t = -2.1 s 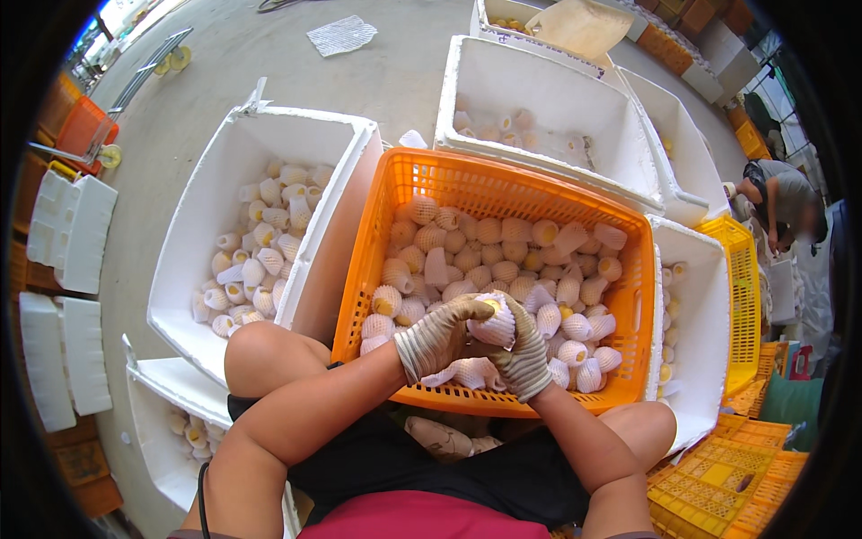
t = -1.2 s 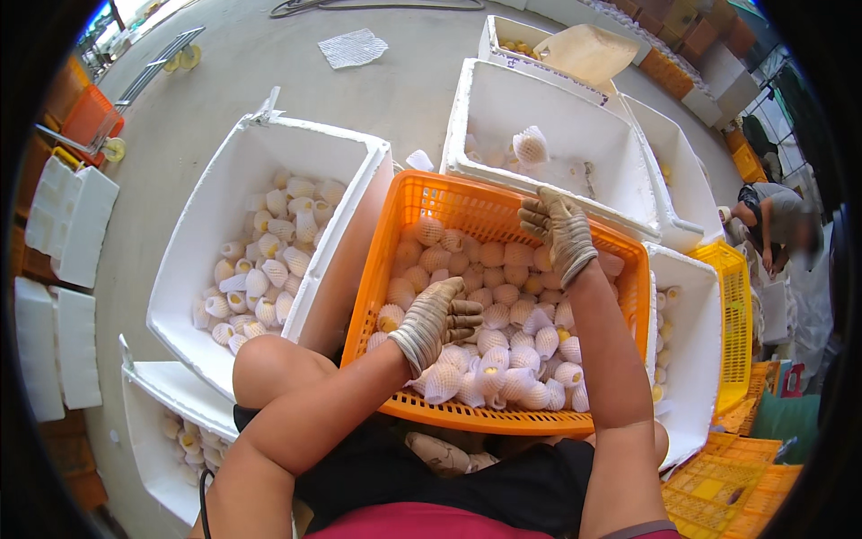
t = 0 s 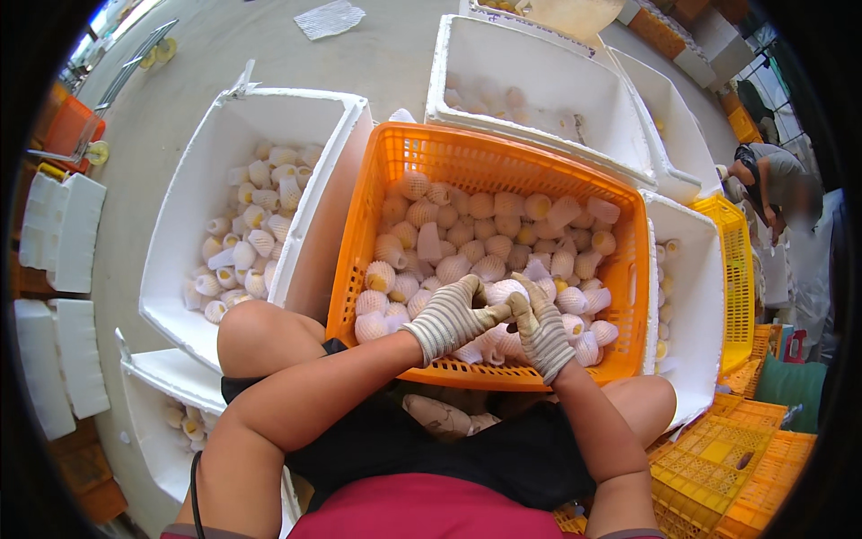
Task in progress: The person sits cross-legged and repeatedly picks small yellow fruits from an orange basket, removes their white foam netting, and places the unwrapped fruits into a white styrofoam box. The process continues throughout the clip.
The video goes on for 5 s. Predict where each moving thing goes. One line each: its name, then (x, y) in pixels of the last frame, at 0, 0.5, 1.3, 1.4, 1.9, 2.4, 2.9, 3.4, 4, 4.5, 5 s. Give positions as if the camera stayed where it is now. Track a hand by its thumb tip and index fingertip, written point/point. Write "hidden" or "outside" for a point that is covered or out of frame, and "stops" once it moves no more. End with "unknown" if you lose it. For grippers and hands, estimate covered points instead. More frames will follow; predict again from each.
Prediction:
yellow fruit in white foam net: (505, 295) (501, 297) (490, 299) (493, 297) (492, 295) (488, 286) (478, 293) (484, 290) (482, 297) (494, 299) (520, 96)
left hand: (509, 311)/(482, 305) (483, 293)/(482, 304) (465, 292)/(464, 302) (468, 294)/(468, 300) (487, 275)/(491, 290) (484, 294)/(466, 287) (460, 282)/(461, 286) (466, 280)/(471, 282) (479, 289)/(489, 282) (493, 324)/(489, 260) (461, 243)/(453, 232)
right hand: (510, 298)/(512, 280) (521, 292)/(519, 289) (513, 297)/(520, 299) (514, 299)/(519, 298) (513, 307)/(513, 292) (489, 304)/(500, 295) (503, 297)/(504, 299) (512, 293)/(512, 291) (507, 295)/(510, 294) (493, 306)/(485, 283) (555, 97)/(528, 113)

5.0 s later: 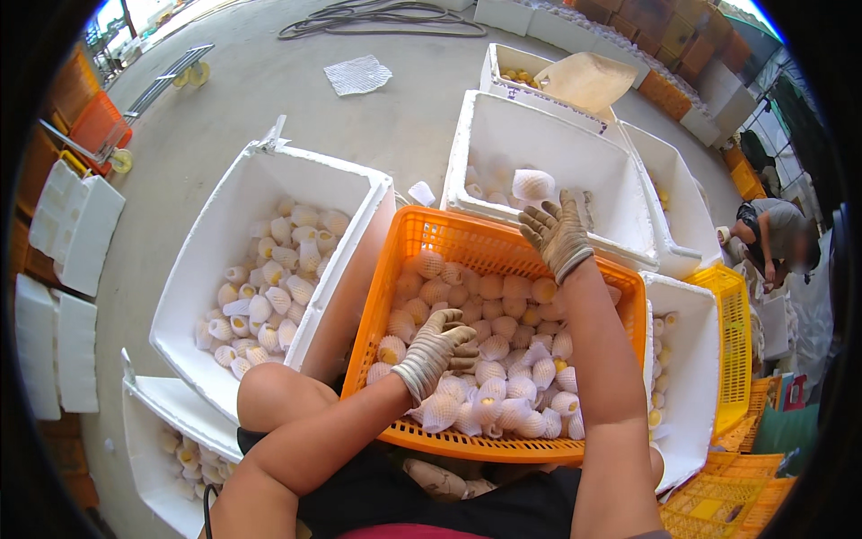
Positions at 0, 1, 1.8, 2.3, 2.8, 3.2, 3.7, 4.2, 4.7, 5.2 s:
yellow fruit in white foam net: hidden hidden (514, 382) (503, 375) (501, 385) (508, 372) (504, 365) (506, 369) (511, 371) (501, 368)
left hand: (471, 329)/(463, 316) (466, 317)/(464, 312) (506, 378)/(498, 383) (489, 376)/(488, 381) (492, 384)/(486, 387) (497, 373)/(490, 376) (482, 363)/(481, 374) (482, 365)/(479, 378) (491, 371)/(485, 385) (476, 334)/(489, 372)
right hand: (566, 189)/(539, 202) (507, 286)/(517, 267) (516, 391)/(523, 366) (507, 384)/(516, 359) (508, 379)/(501, 372) (525, 364)/(511, 364) (530, 358)/(525, 364) (530, 363)/(525, 369) (533, 362)/(529, 367) (523, 394)/(526, 391)

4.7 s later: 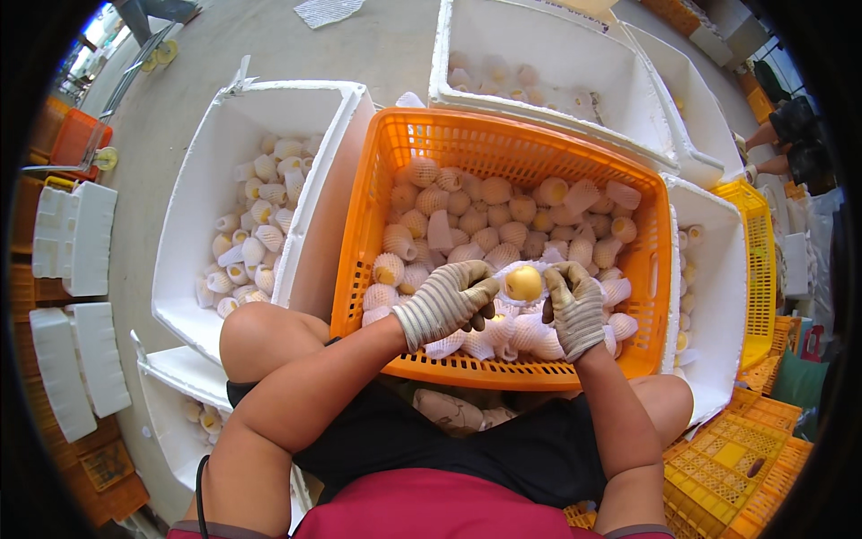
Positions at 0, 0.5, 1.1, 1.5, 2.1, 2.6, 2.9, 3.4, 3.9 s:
yellow fruit in white foam net: (523, 283) (510, 280) (507, 283) (509, 282) (502, 286) (503, 281) (515, 281) (523, 296) (501, 271)
left hand: (498, 284)/(493, 300) (475, 238)/(496, 285) (511, 279)/(506, 293) (506, 296)/(491, 289) (495, 309)/(490, 258) (487, 271)/(496, 266) (498, 282)/(504, 264) (503, 312)/(521, 271) (493, 262)/(497, 284)
right hand: (548, 272)/(544, 278) (538, 311)/(541, 306) (523, 309)/(530, 284) (506, 307)/(525, 294) (513, 305)/(522, 295) (530, 289)/(530, 285) (544, 279)/(525, 279) (538, 278)/(513, 280) (509, 303)/(524, 293)

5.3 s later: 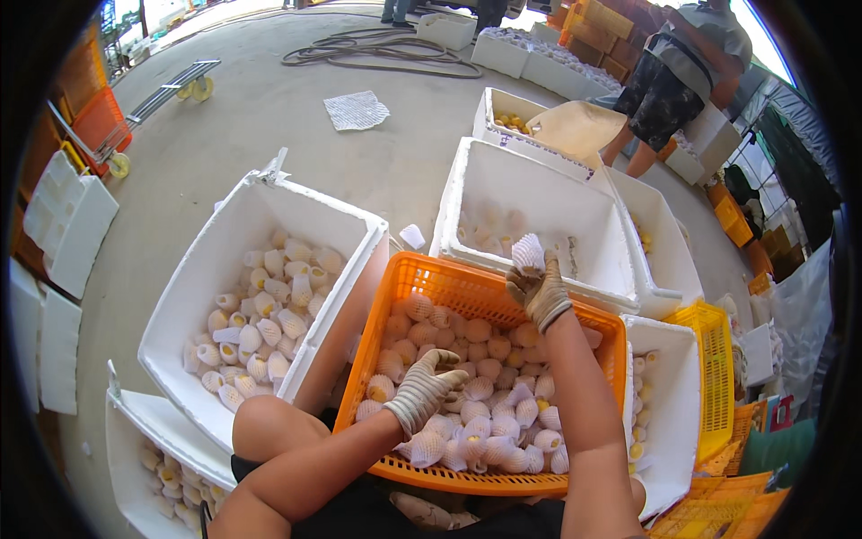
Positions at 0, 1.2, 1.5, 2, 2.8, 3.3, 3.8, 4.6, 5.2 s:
yellow fruit in white foam net: hidden hidden (496, 400) (499, 423) (501, 416) (499, 409) (491, 413) (486, 418) (494, 415)
left hand: (463, 370)/(457, 358) (456, 364)/(454, 363) (491, 414)/(477, 416) (483, 422)/(467, 422) (472, 403)/(466, 412) (476, 408)/(470, 414) (473, 390)/(468, 420) (478, 390)/(480, 418) (475, 421)/(462, 420)
right hand: (545, 247)/(522, 259) (490, 354)/(505, 335) (482, 407)/(504, 379) (490, 428)/(503, 403) (518, 406)/(513, 403) (509, 414)/(511, 409) (496, 421)/(502, 415) (504, 426)/(503, 420) (483, 424)/(503, 417)

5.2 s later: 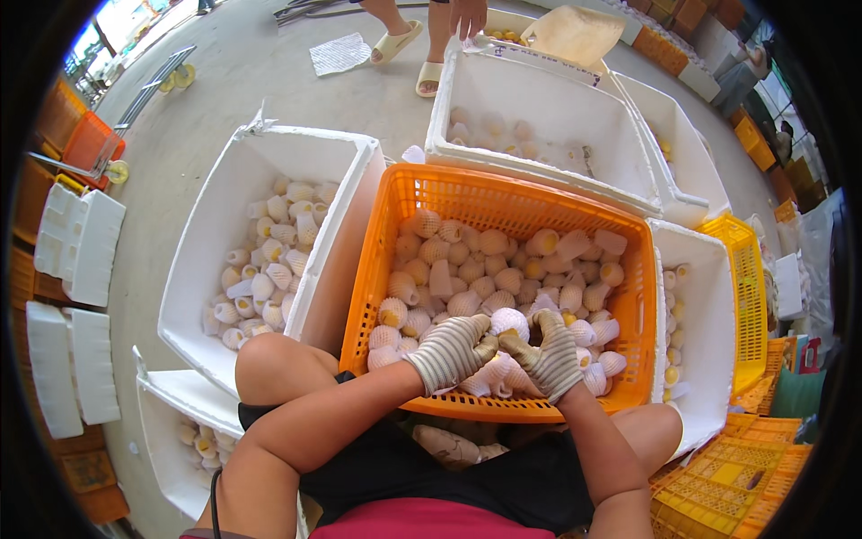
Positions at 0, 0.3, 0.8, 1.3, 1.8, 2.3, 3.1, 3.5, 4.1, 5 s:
yellow fruit in white foam net: (509, 326) (500, 331) (511, 322) (512, 322) (517, 169) (424, 124) (424, 124) (424, 124) (424, 124) hidden
yellow fruit in white foam net: hidden hidden hidden hidden hidden hidden (534, 337) (527, 327) (521, 327) (505, 321)
left hand: (494, 338)/(481, 338) (487, 337)/(477, 337) (493, 317)/(498, 328) (498, 330)/(498, 343) (463, 270)/(468, 279) (426, 244)/(433, 248) (512, 328)/(506, 314) (522, 334)/(520, 326) (511, 346)/(520, 304) (504, 330)/(493, 309)
right hand: (503, 340)/(526, 333) (513, 338)/(520, 335) (538, 335)/(535, 316) (532, 326)/(526, 306) (543, 161)/(518, 180) (467, 317)/(469, 288) (528, 362)/(532, 317) (519, 353)/(532, 305) (535, 330)/(520, 314) (518, 328)/(520, 314)

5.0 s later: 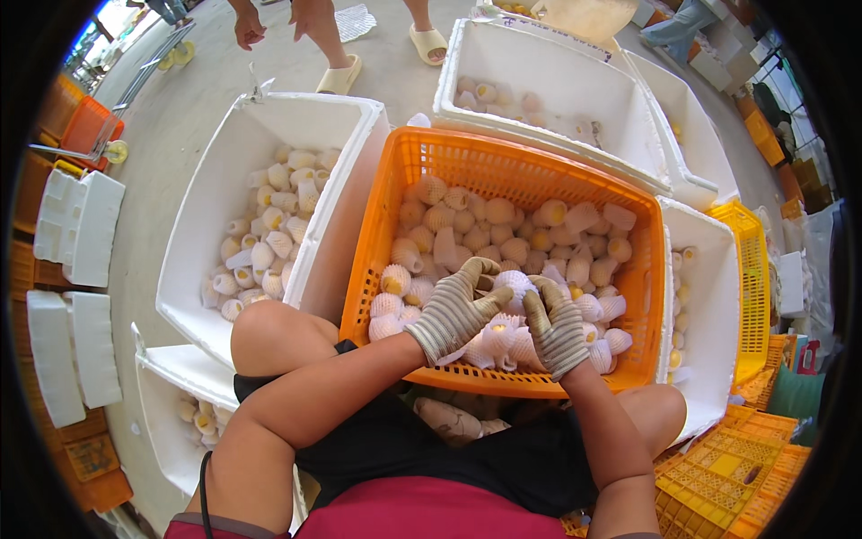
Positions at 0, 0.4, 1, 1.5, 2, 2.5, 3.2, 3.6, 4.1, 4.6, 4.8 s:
yellow fruit in white foam net: (512, 290) (501, 296) (530, 297) (523, 283) (519, 290) (511, 294) (492, 284) (488, 263) (483, 254) stops
left hand: (511, 299)/(500, 277) (483, 296)/(489, 276) (505, 320)/(524, 275) (509, 295)/(495, 289) (502, 284)/(493, 302) (505, 289)/(496, 290) (504, 271)/(507, 278) (485, 244)/(496, 270) (480, 230)/(490, 251) (485, 236)/(497, 243) (472, 224)/(492, 236)
right hand: (526, 297)/(527, 283) (517, 305)/(520, 293) (555, 282)/(543, 293) (513, 304)/(525, 270) (541, 285)/(534, 295) (527, 292)/(528, 293) (493, 322)/(505, 270) (498, 283)/(500, 260) (506, 271)/(504, 272) (502, 274)/(502, 255) (503, 276)/(501, 266)

